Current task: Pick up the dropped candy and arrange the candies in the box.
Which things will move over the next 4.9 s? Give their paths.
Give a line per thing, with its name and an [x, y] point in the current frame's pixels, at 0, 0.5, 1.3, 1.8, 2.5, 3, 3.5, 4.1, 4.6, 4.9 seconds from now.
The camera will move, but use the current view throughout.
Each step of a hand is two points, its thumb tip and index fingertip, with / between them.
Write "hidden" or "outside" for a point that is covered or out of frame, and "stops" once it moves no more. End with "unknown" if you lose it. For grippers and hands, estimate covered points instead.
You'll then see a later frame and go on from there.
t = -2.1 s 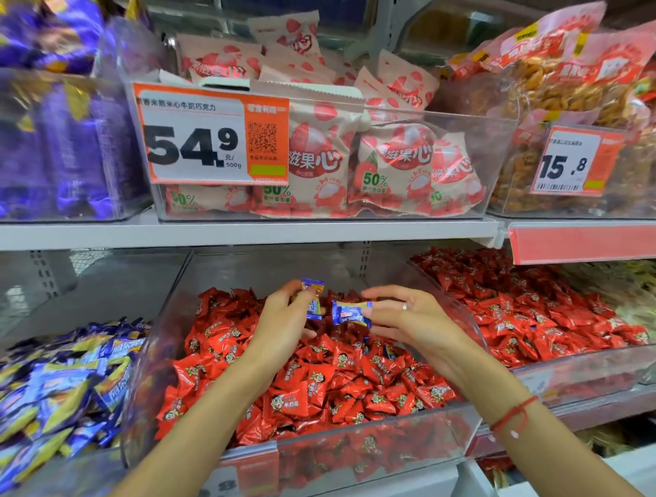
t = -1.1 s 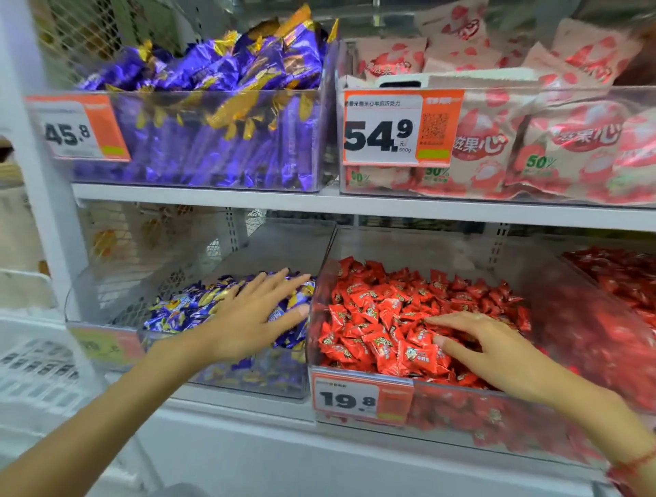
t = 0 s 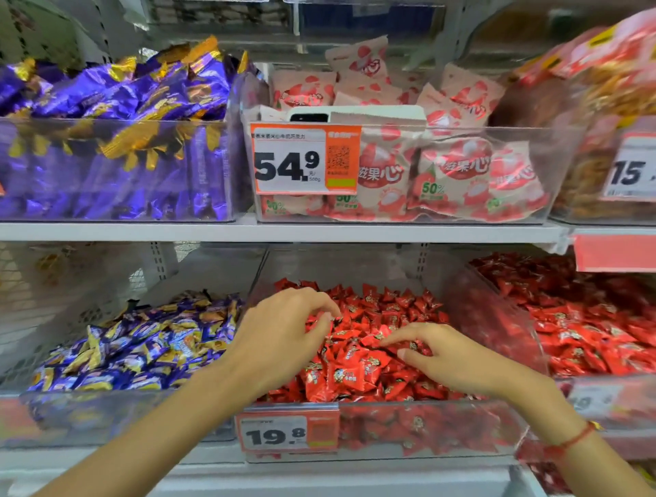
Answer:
blue and yellow wrapped candy: hidden hidden [384, 330] [384, 330] [393, 329] [342, 308] [335, 302] [318, 283] [303, 280] [313, 288]
blue and yellow wrapped candy: hidden hidden hidden hidden hidden [388, 332] [398, 311] hidden hidden hidden
blue and yellow wrapped candy: hidden hidden hidden hidden hidden hidden hidden hidden [362, 309] [374, 333]
left hand: [330, 307]/[342, 307] [373, 339]/[369, 332] [362, 335]/[367, 330] [353, 332]/[354, 323] [347, 335]/[352, 323] [345, 301]/[356, 278] [344, 295]/[326, 262] [327, 281]/[335, 277] [308, 279]/[318, 281] [318, 287]/[327, 290]
right hand: [395, 347]/[373, 339] [411, 322]/[433, 308] [402, 367]/[380, 337] [391, 343]/[385, 337] [396, 338]/[398, 331] [379, 298]/[377, 293] [391, 308]/[402, 304] [354, 282]/[345, 276] [357, 317]/[355, 303] [382, 308]/[378, 300]

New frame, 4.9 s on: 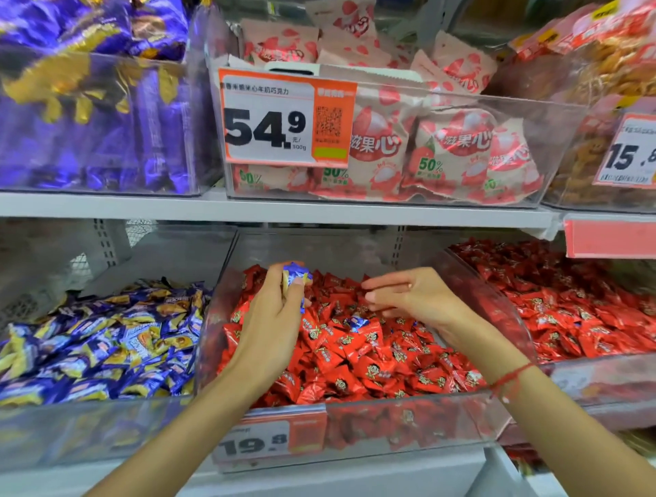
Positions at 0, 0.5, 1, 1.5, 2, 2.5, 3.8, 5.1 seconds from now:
blue and yellow wrapped candy: [296, 277] [307, 277] [311, 286] [314, 282] hidden hidden hidden hidden
blue and yellow wrapped candy: [357, 323] [358, 291] [326, 285] hidden hidden hidden hidden hidden
blue and yellow wrapped candy: hidden hidden hidden hidden hidden hidden [310, 269] [305, 285]
left hand: [298, 274]/[308, 278] [320, 280]/[319, 264] [325, 287]/[327, 266] [321, 284]/[330, 267] [181, 307]/[178, 286] [335, 330]/[338, 314] [307, 271]/[310, 256] [306, 286]/[314, 264]
right hand: [365, 297]/[360, 288] [356, 292]/[354, 283] [332, 282]/[331, 269] [393, 298]/[386, 295] [392, 306]/[383, 303] [355, 324]/[347, 315] [337, 321]/[332, 306] [378, 284]/[363, 281]

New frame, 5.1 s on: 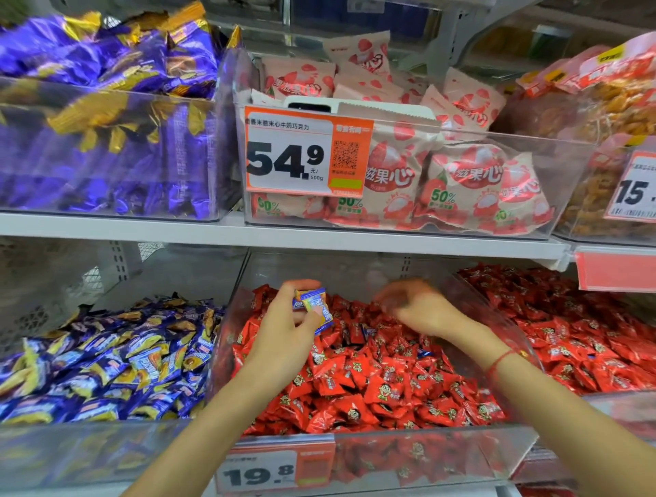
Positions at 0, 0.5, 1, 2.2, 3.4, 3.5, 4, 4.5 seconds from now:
blue and yellow wrapped candy: [315, 308] [316, 308] [342, 314] [345, 325] [154, 316] hidden hidden hidden
left hand: [315, 310]/[324, 287] [318, 305]/[324, 284] [348, 289]/[352, 282] [353, 317]/[361, 302] [173, 325]/[175, 295] [157, 339]/[160, 295] [322, 333]/[334, 328] [436, 357]/[419, 351]
right hand: [387, 308]/[371, 304] [371, 325]/[379, 321] [350, 312]/[357, 300] [405, 356]/[393, 344] [198, 333]/[179, 308] [189, 342]/[168, 306] [411, 341]/[398, 326] [492, 353]/[467, 339]

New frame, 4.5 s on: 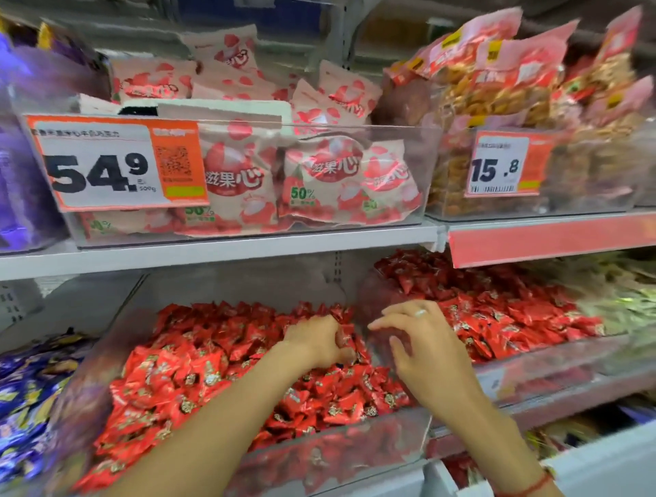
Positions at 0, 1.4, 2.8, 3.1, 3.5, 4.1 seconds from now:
blue and yellow wrapped candy: hidden [393, 299] [413, 315] [431, 310] [417, 315] [386, 316]
left hand: [354, 351]/[341, 347] [336, 339]/[338, 339] [317, 319]/[333, 316] [325, 351]/[330, 354] [344, 348]/[341, 331] [278, 367]/[280, 352]
right hand: [395, 340]/[370, 330] [393, 295]/[388, 296] [388, 312]/[389, 306] [405, 303]/[407, 302] [392, 306]/[395, 307] [367, 317]/[359, 299]

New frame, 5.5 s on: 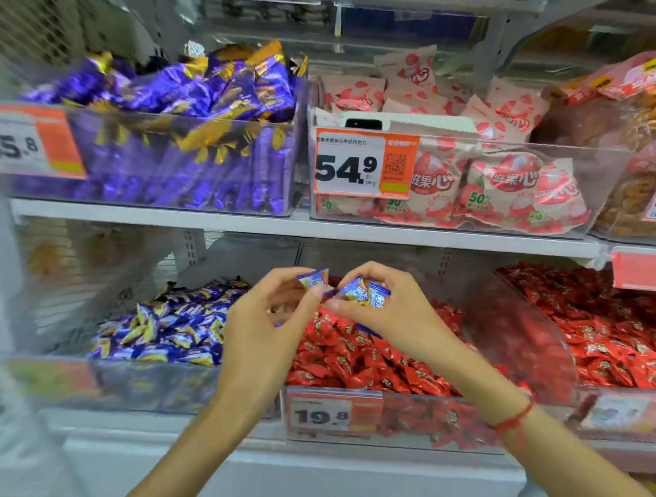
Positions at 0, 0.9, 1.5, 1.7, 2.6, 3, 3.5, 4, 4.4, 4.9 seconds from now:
blue and yellow wrapped candy: hidden hidden hidden hidden hidden hidden [430, 359] [442, 290] [397, 280] [375, 297]
left hand: [325, 288]/[323, 279] [370, 322]/[386, 302] [385, 336]/[364, 326] [378, 336]/[359, 331] [404, 294]/[410, 283] [390, 327]/[390, 332] [401, 343]/[407, 342] [428, 298]/[428, 284] [406, 286]/[402, 273] [384, 301]/[381, 281]
right hand: [325, 303]/[340, 295] [412, 333]/[400, 321] [416, 319]/[440, 314] [403, 297]/[440, 301] [424, 362]/[395, 347] [464, 332]/[435, 319] [425, 360]/[420, 347] [441, 301]/[435, 290] [440, 296]/[422, 281] [430, 327]/[415, 325]

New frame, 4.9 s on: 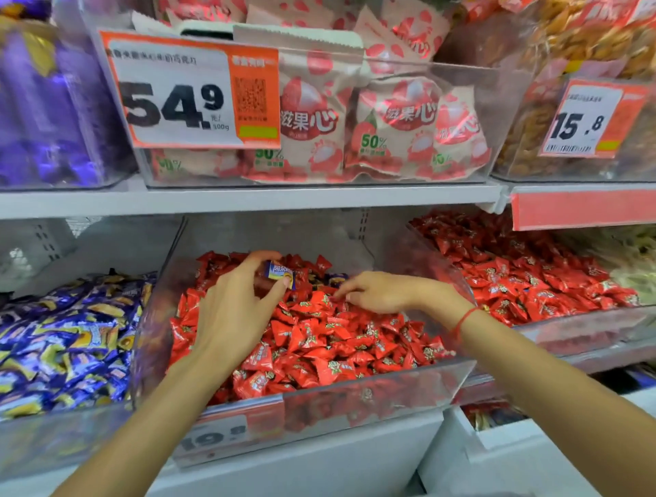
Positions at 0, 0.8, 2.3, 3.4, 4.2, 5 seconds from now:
blue and yellow wrapped candy: [335, 280] [300, 270] hidden hidden hidden hidden
blue and yellow wrapped candy: hidden hidden [338, 282] [324, 265] [272, 279] [256, 290]
left hand: [287, 277]/[283, 254] [276, 263]/[291, 257] [280, 314]/[291, 292] [341, 264]/[342, 256] [290, 282]/[292, 275] [274, 293]/[271, 271]
right hand: [347, 294]/[333, 293] [311, 271]/[304, 270] [341, 290]/[335, 278] [342, 274]/[342, 259] [349, 286]/[351, 272] [306, 315]/[292, 301]

